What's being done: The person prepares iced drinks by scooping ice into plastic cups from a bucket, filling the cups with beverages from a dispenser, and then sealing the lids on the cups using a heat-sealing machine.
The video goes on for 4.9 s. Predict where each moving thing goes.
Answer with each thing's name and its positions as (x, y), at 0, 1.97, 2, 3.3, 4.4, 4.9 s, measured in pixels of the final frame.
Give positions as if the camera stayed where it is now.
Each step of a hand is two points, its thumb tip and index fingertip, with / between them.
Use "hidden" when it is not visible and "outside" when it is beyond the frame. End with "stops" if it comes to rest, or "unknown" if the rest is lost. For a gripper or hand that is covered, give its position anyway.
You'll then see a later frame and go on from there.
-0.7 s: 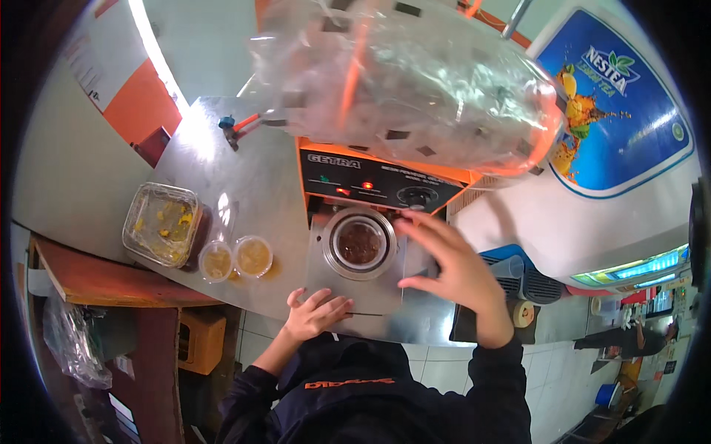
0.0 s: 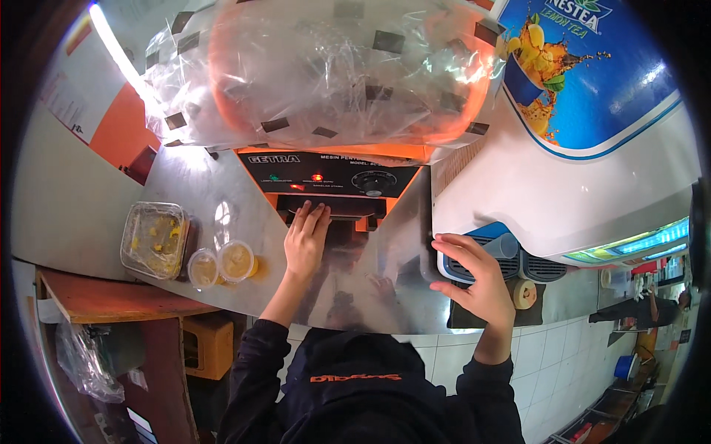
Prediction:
sealer's sliding metal cup tray: (333, 213) (295, 220) (295, 220) (295, 220) (295, 220) (332, 275)
metal sealer lever with black grip: hidden (566, 65) (566, 113) (491, 255) outside outside
left hand: (325, 223)/(327, 207) (412, 16)/(372, 5) (414, 14)/(375, 7) (430, 5)/(373, 4) outside/(353, 11) (438, 83)/(428, 42)

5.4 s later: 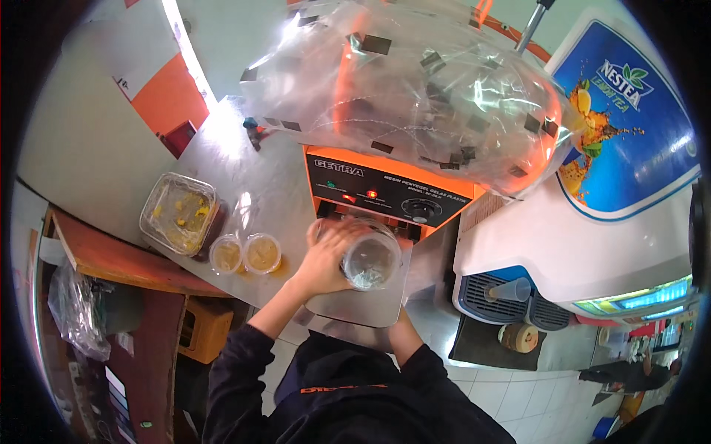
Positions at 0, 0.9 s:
plastic cup of dark brown drink: (371, 261) (210, 307)
sealed plastic cup of yellow drink: (262, 254) (239, 257)
left hand: (365, 284)/(363, 233) (226, 313)/(196, 298)
right hand: (385, 250)/(368, 242) (271, 279)/(280, 249)

